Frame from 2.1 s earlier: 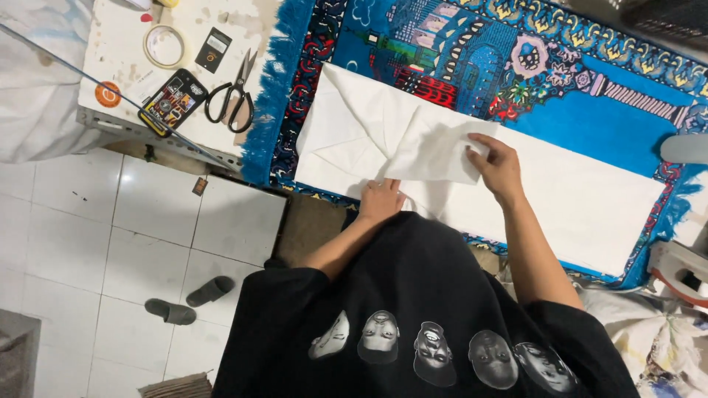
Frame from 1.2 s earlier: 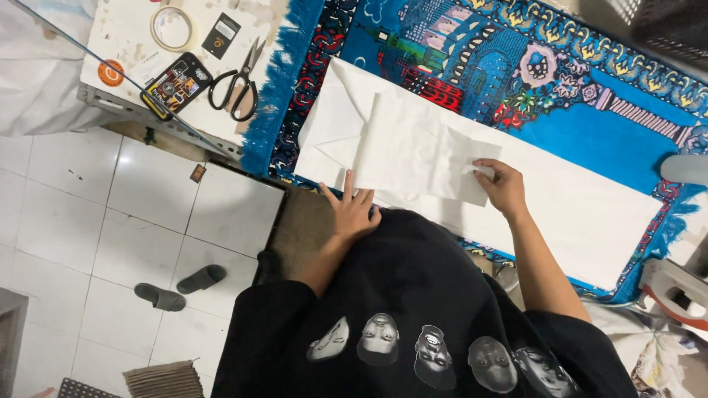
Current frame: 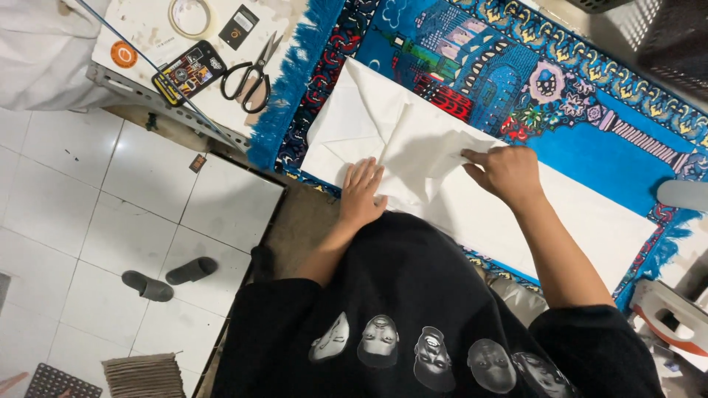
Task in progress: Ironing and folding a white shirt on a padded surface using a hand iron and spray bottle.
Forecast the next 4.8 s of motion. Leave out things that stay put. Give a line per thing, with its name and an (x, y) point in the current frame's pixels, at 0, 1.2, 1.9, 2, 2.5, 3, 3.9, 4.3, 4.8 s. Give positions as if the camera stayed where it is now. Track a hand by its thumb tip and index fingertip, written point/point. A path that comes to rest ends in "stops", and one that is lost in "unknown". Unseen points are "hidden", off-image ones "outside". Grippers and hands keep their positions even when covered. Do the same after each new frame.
white shirt: (470, 188) (481, 191) (481, 186) (481, 184) (486, 185) (494, 181) (499, 186) (491, 193) (497, 193)
left hand: (382, 193)/(383, 167) (406, 188)/(404, 156) (417, 124)/(404, 121) (418, 119)/(407, 101) (427, 114)/(425, 81) (425, 111)/(434, 90) (434, 146)/(433, 116) (396, 156)/(387, 154) (391, 168)/(391, 154)
right hand: (471, 165)/(469, 156) (446, 177)/(434, 142) (457, 101)/(470, 72) (458, 102)/(468, 83) (445, 124)/(458, 108) (456, 125)/(455, 110) (435, 138)/(443, 109) (406, 190)/(412, 168) (433, 180)/(436, 176)

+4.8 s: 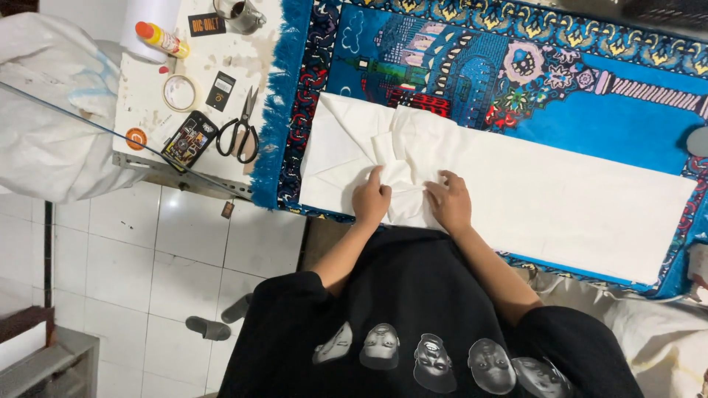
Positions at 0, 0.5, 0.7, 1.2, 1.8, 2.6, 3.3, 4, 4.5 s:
white shirt: (492, 190) (493, 194) (493, 193) (488, 191) (477, 188) (480, 187) (485, 189) (484, 193) (478, 190)
left hand: (382, 187)/(380, 173) (382, 154)/(377, 145) (370, 156)/(367, 155) (342, 198)/(339, 196) (344, 182)/(339, 168) (345, 179)/(337, 166) (346, 189)/(343, 175) (352, 179)/(347, 169) (375, 194)/(369, 165)
right hand: (426, 190)/(429, 184) (423, 188)/(433, 191) (430, 188)/(434, 191) (416, 202)/(423, 207) (423, 205)/(442, 189) (452, 192)/(454, 190) (434, 199)/(443, 195) (424, 218)/(440, 212) (416, 210)/(428, 185)

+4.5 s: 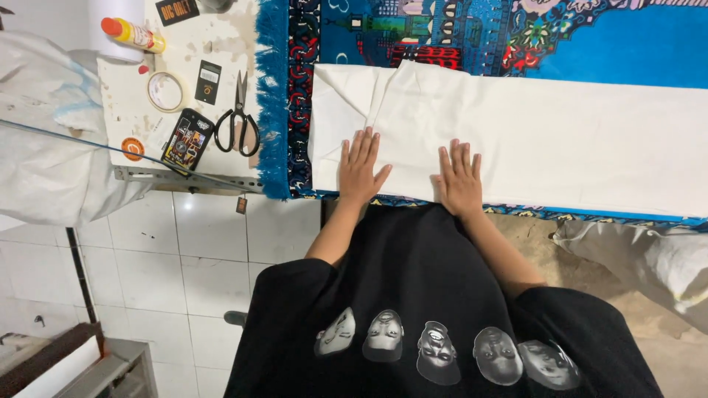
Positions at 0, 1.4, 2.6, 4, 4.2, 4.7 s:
white shirt: (503, 142) (507, 141) (523, 145) (504, 138) (512, 138) (517, 139)
left hand: (390, 164)/(379, 133) (412, 158)/(414, 133) (388, 107)/(382, 111) (399, 84)/(402, 56) (414, 115)/(411, 84) (412, 115)/(411, 87)
right hand: (436, 174)/(445, 145) (421, 174)/(435, 141) (441, 166)/(448, 138) (407, 95)/(412, 63) (411, 136)/(430, 106) (416, 145)/(429, 114)

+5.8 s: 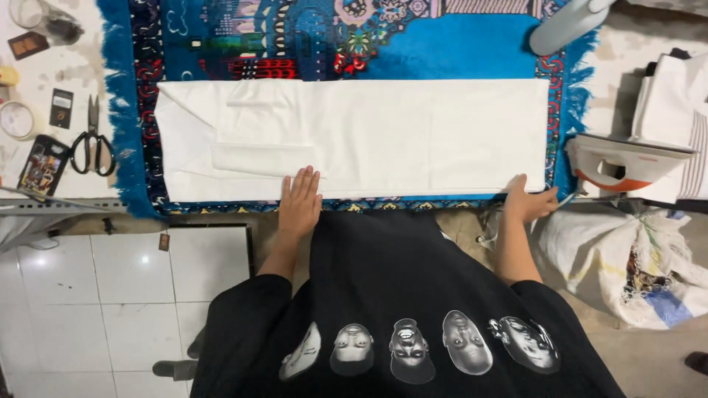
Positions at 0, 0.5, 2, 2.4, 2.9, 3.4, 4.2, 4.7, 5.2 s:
white shirt: (354, 139) (353, 140) (299, 140) (302, 142) (302, 140) (306, 142) (306, 147) (306, 140) (308, 137)
left hand: (323, 194)/(320, 170) (340, 200)/(334, 175) (326, 131)/(309, 109) (327, 137)/(307, 112) (330, 144)/(312, 123) (346, 150)/(334, 126) (318, 98)/(313, 95) (343, 139)/(333, 118) (341, 178)/(329, 155)
right hand: (522, 177)/(554, 188) (519, 171)/(531, 167) (396, 179)/(400, 149) (397, 180)/(402, 149) (397, 179)/(404, 148) (390, 121)/(407, 91) (420, 85)/(426, 86) (405, 139)/(415, 114) (407, 165)/(418, 139)

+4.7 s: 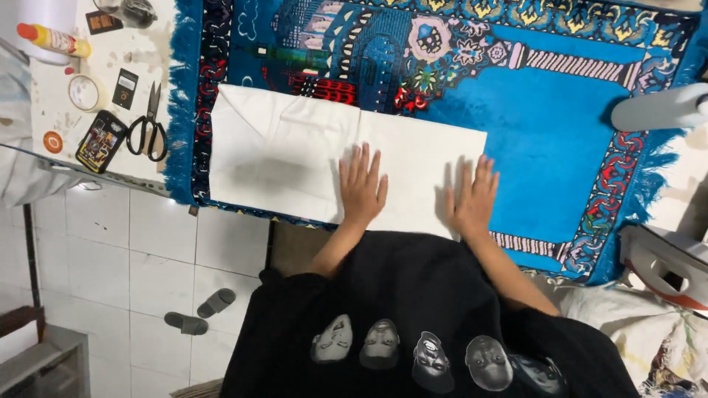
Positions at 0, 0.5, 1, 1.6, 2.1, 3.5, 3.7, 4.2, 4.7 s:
white shirt: (346, 163) (349, 157) (347, 159) (410, 170) (409, 175) stops
translucent white spray bottle: (658, 111) (658, 111) (658, 111) (658, 111) (658, 111) (510, 290) (492, 296) (457, 309) (457, 307)
left hand: (384, 173)/(379, 150) (373, 208)/(367, 184) (359, 208)/(349, 186) (428, 229)/(420, 202) (424, 232)/(423, 204) (339, 242)/(336, 240) (334, 250)/(329, 241) (299, 254)/(297, 246) (291, 232)/(287, 226)
right hand: (448, 185)/(465, 163) (443, 210)/(462, 186) (469, 195)/(470, 196) (536, 213)/(556, 211) (507, 225)/(531, 205) (506, 275)/(511, 269) (488, 277)/(494, 274) (441, 296)/(448, 296) (466, 290)/(470, 293)

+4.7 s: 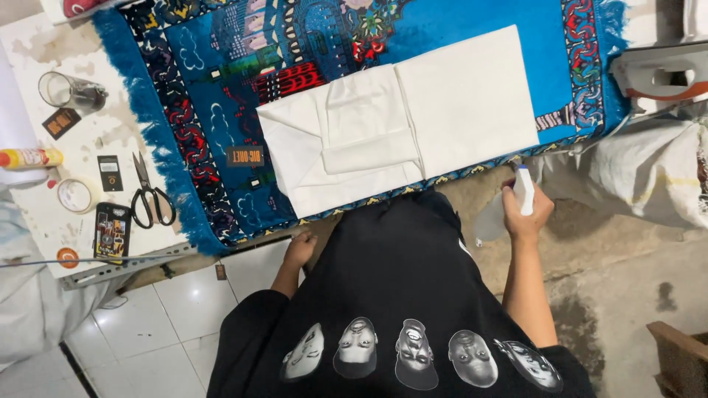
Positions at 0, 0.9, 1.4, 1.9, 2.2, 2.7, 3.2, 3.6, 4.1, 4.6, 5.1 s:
translucent white spray bottle: (503, 208) (504, 204) (595, 59) outside outside stops
white and orange iron: (664, 75) (664, 75) (664, 75) (664, 75) (664, 75) (638, 119) (510, 90) (437, 98) (456, 160) (432, 105) (449, 150)
left hand: (318, 234)/(311, 232) (334, 231)/(328, 229) (378, 213)/(368, 214) (390, 220)/(387, 220) (392, 212)/(393, 221) (430, 172)/(421, 174) stops
right hand: (504, 187)/(508, 188) (492, 189)/(501, 187) (601, 49)/(637, 15) outside (659, 114)/(696, 110) (644, 121)/(653, 119) (520, 77)/(527, 67) (435, 89)/(440, 73) (455, 161)/(465, 144) (433, 98)/(441, 83) (450, 149)/(461, 132)

